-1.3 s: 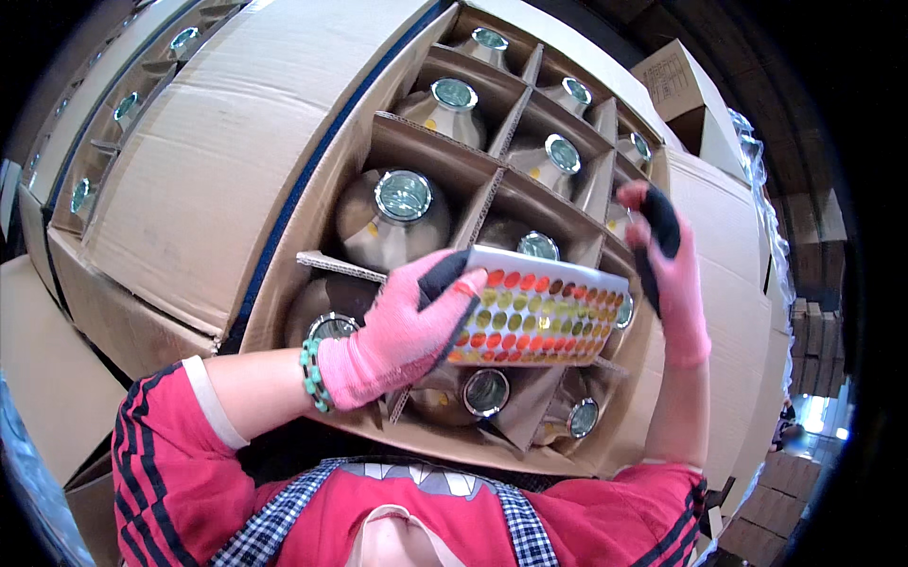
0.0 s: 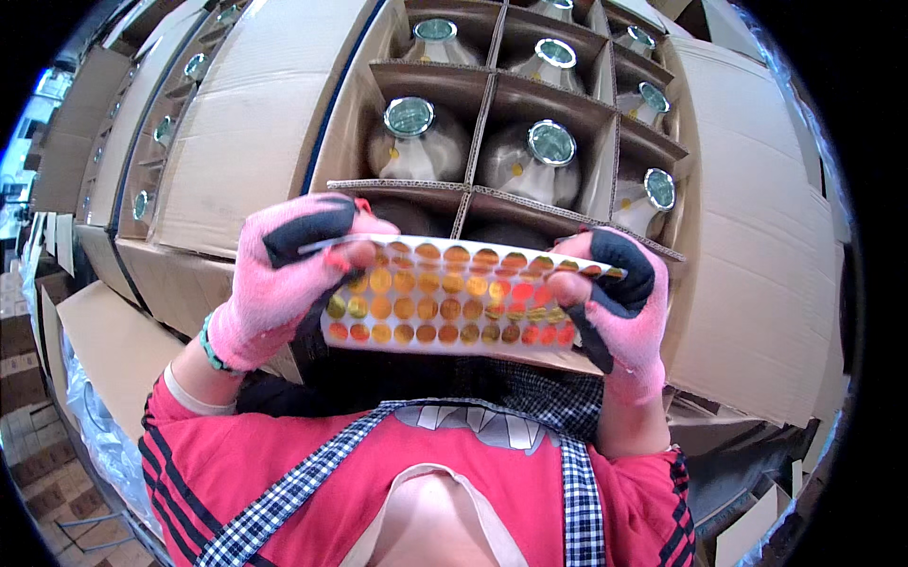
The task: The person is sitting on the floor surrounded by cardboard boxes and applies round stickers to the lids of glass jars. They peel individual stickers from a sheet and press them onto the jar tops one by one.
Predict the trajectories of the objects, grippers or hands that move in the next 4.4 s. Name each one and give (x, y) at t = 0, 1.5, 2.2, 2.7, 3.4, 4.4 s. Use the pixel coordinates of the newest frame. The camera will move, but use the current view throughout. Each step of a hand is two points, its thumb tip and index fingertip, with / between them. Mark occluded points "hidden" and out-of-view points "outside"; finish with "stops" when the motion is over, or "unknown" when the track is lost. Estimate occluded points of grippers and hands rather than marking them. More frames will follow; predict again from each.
sheet of round holographic stickers: (451, 295) (454, 296) (440, 285) (438, 286) (279, 186) (293, 196)
left hand: (364, 261)/(372, 249) (346, 260)/(367, 236) (328, 259)/(350, 234) (332, 262)/(355, 242) (193, 225)/(197, 205) (212, 228)/(214, 210)
right hand: (565, 293)/(567, 250) (570, 257)/(571, 228) (570, 243)/(583, 222) (567, 253)/(575, 245) outside outside

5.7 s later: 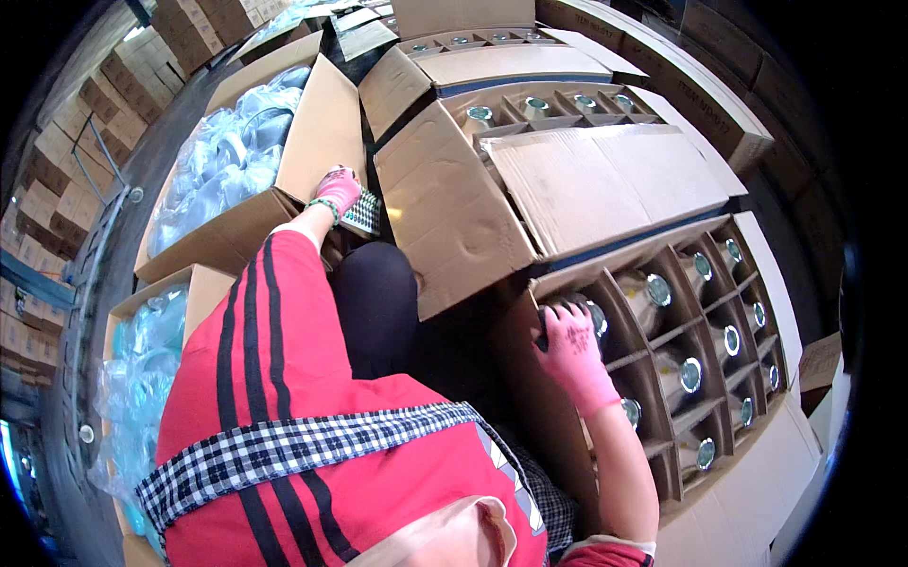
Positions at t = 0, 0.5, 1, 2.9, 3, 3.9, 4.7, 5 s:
sheet of round holographic stickers: (360, 214) (287, 209) (262, 247) (502, 140) (503, 144) (436, 109) (473, 175) (467, 185)
taped cardboard flap of jar box: (610, 181) (610, 181) (610, 181) (693, 278) (691, 281) (588, 203) stops
plain cardboard flap of box of bagged parts: (324, 130) (281, 141) (262, 180) (281, 162) (281, 162) (281, 162) hidden hidden
left hand: (350, 181)/(346, 181) (271, 190)/(272, 185) (252, 220)/(250, 219) (484, 122)/(498, 133) (481, 120)/(494, 131) (415, 83)/(419, 90) (455, 157)/(482, 173) (462, 176)/(477, 181)
right hand: (536, 336)/(546, 320) (546, 350)/(554, 331) (526, 287)/(565, 245) (618, 330)/(661, 329) (617, 346)/(663, 350) (549, 345)/(620, 335) (490, 197)/(501, 199) (481, 198)/(500, 201)

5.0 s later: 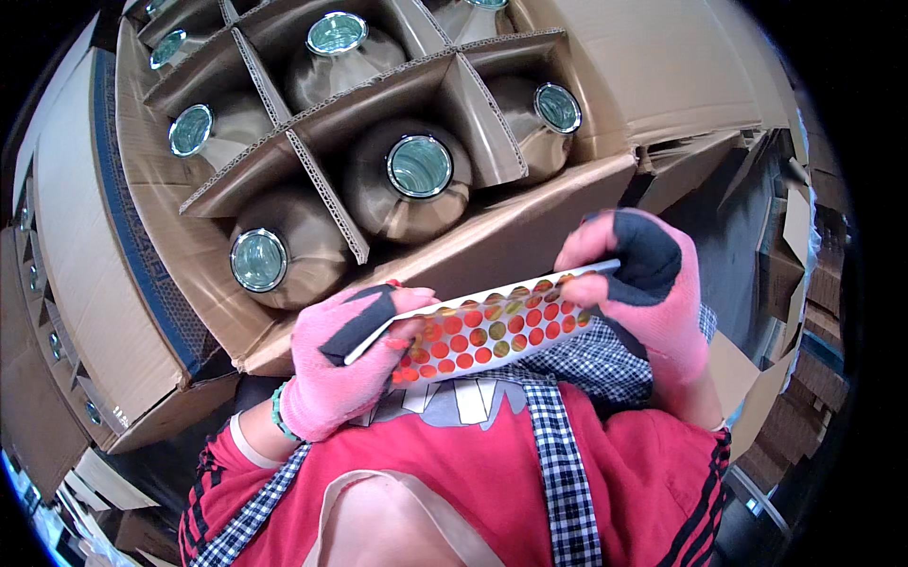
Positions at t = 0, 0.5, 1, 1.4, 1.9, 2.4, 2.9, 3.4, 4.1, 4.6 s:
sheet of round holographic stickers: (490, 326) (494, 335) (498, 333) (495, 331) (495, 337) (492, 332) (496, 341) (493, 339) (501, 380) (344, 370)
round gold sticker: hidden hidden hidden (575, 278) (550, 213) (522, 154) (522, 154) (522, 154) hidden hidden
round gold sticker: hidden hidden hidden hidden hidden hidden hidden (562, 280) (451, 255) (357, 238)
left hand: (403, 329)/(422, 293) (394, 331)/(410, 302) (399, 334)/(416, 302) (406, 331)/(416, 299) (424, 337)/(435, 308) (410, 334)/(422, 306) (409, 334)/(423, 304) (413, 328)/(424, 301) (461, 398)/(486, 364) (294, 382)/(288, 357)
right hand: (565, 297)/(574, 251) (560, 285)/(568, 250) (587, 279)/(588, 251) (595, 280)/(598, 273) (547, 149)/(546, 140) (592, 203)/(609, 148) (581, 299)/(587, 281) (582, 291)/(591, 281) (420, 181)/(396, 165) (387, 353)/(363, 314)

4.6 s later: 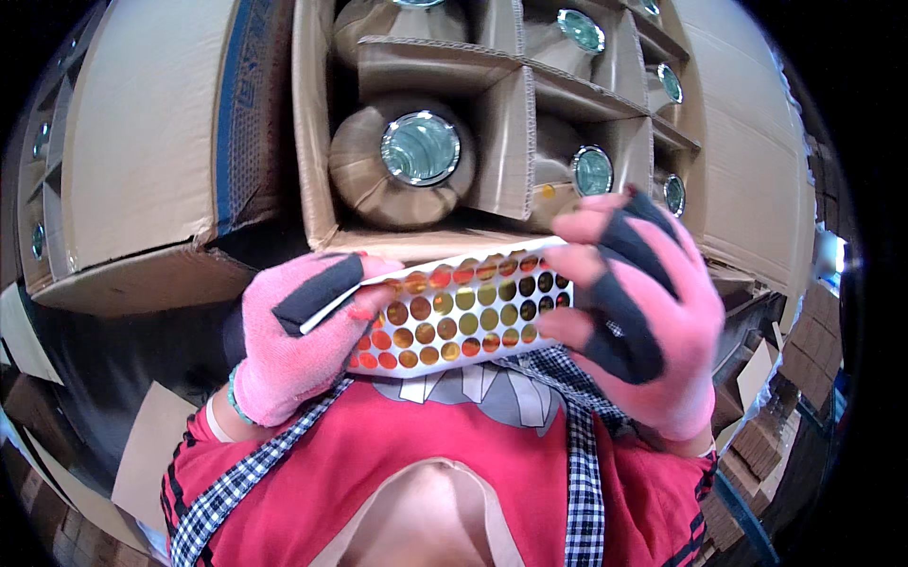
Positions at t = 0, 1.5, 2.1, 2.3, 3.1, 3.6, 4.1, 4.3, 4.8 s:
sheet of round holographic stickers: (457, 312) (428, 333) (464, 357) (479, 384) (426, 310) (421, 311) (412, 313) (426, 304) (445, 309)
round gold sticker: hidden (510, 282) hidden hidden (381, 196) stops
round gold sticker: hidden hidden hidden hidden hidden hidden (476, 262) (478, 259) (404, 101)
left hand: (378, 302)/(387, 269) (362, 315)/(364, 285) (383, 360)/(409, 334) (403, 388)/(437, 362) (370, 300)/(377, 274) (362, 301)/(368, 272) (355, 303)/(356, 269) (352, 299)/(363, 268) (367, 301)/(377, 273)
right hand: (566, 312)/(582, 266) (537, 289)/(543, 266) (544, 253)/(536, 198) (430, 185)/(395, 143) (519, 281)/(524, 242) (513, 274)/(516, 238) (523, 278)/(518, 255) (529, 253)/(536, 235) (392, 27)/(398, 9)

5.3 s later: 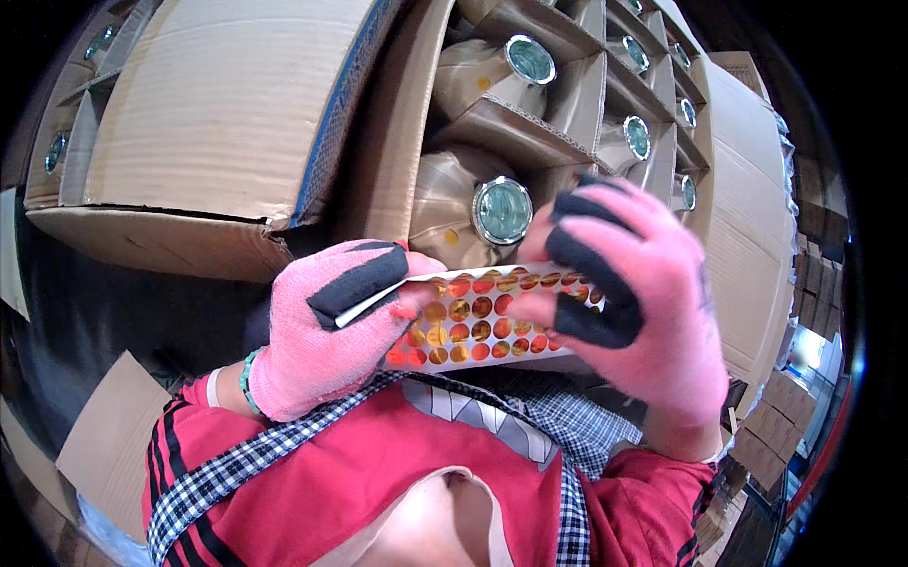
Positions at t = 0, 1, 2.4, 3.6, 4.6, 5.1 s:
sheet of round holographic stickers: (485, 316) (480, 323) (474, 341) (463, 333) (478, 319) (484, 316)
round gold sticker: hidden hidden hidden (496, 300) (683, 183) hidden
left hand: (408, 305)/(426, 275) (413, 310)/(430, 275) (419, 319)/(438, 291) (430, 315)/(442, 288) (390, 299)/(404, 272) (396, 293)/(401, 268)
right hand: (540, 301)/(558, 252) (548, 298)/(550, 258) (537, 315)/(540, 283) (527, 308)/(534, 287) (688, 199)/(691, 188) (655, 183)/(659, 166)

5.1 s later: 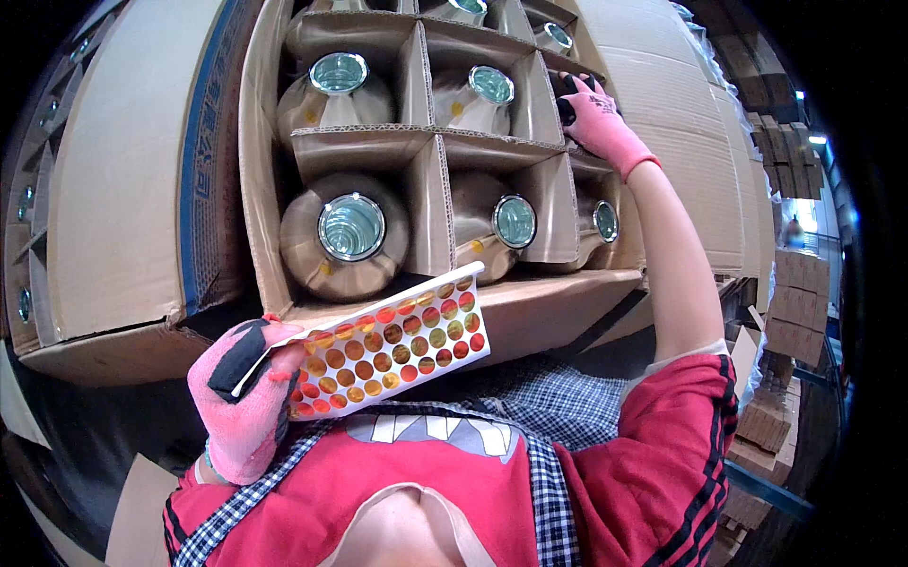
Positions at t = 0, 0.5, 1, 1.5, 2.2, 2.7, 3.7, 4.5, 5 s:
sheet of round holographic stickers: (386, 347) (383, 354) (330, 370) (319, 366) (329, 360) (326, 354) (390, 331) (402, 325) (328, 345)
left hand: (291, 357)/(288, 333) (294, 357)/(291, 336) (297, 356)/(292, 328) (306, 365)/(299, 335) (309, 356)/(298, 325) (303, 352)/(294, 325) (286, 344)/(276, 327) (295, 330)/(290, 311) (302, 338)/(297, 311)
right hand: (563, 122)/(561, 103) (535, 199)/(541, 157) (375, 331)/(376, 308) (379, 332)/(366, 314) (368, 324)/(363, 301) (384, 325)/(342, 300) (496, 83)/(486, 60) (569, 22)/(580, 18) (349, 309)/(330, 269)

